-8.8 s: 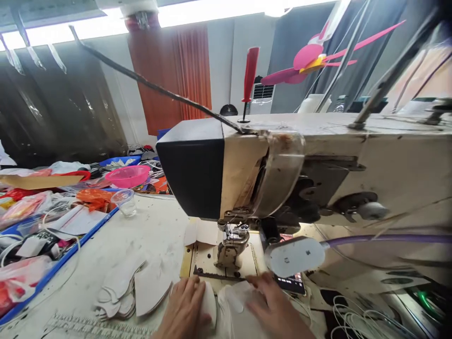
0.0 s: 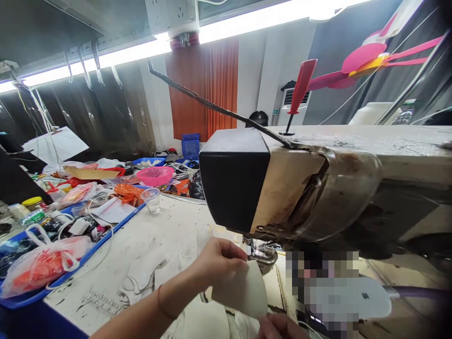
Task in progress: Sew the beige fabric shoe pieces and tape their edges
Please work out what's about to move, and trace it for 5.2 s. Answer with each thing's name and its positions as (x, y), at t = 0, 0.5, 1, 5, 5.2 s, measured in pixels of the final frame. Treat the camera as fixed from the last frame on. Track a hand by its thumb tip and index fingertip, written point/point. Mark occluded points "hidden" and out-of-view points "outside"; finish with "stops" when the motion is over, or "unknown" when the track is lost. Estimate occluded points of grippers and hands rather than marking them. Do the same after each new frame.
beige fabric shoe piece: (242, 289) (237, 266) (235, 263) (226, 241) (226, 241)
left hand: (249, 267)/(247, 261) (244, 248)/(242, 245) (245, 245)/(241, 243) (206, 312)/(209, 315) (207, 318)/(211, 307)

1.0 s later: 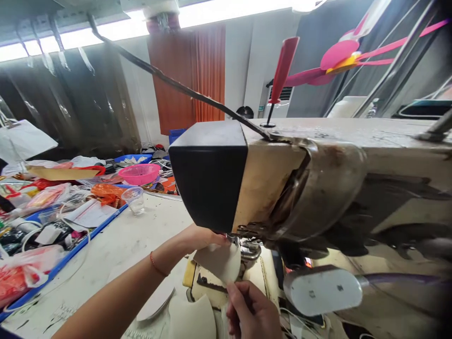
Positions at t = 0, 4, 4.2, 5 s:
beige fabric shoe piece: (220, 262) (213, 238) stops
beige fabric shoe piece: hidden (203, 319) (203, 319) (196, 336)
beige fabric shoe piece: hidden (247, 332) (247, 332) outside
left hand: (230, 242)/(226, 241) (192, 312)/(196, 315) (194, 318)/(198, 306) (197, 311)/(203, 318)
right hand: (229, 279)/(230, 303) outside/(260, 324) outside/(258, 330) outside/(256, 328)

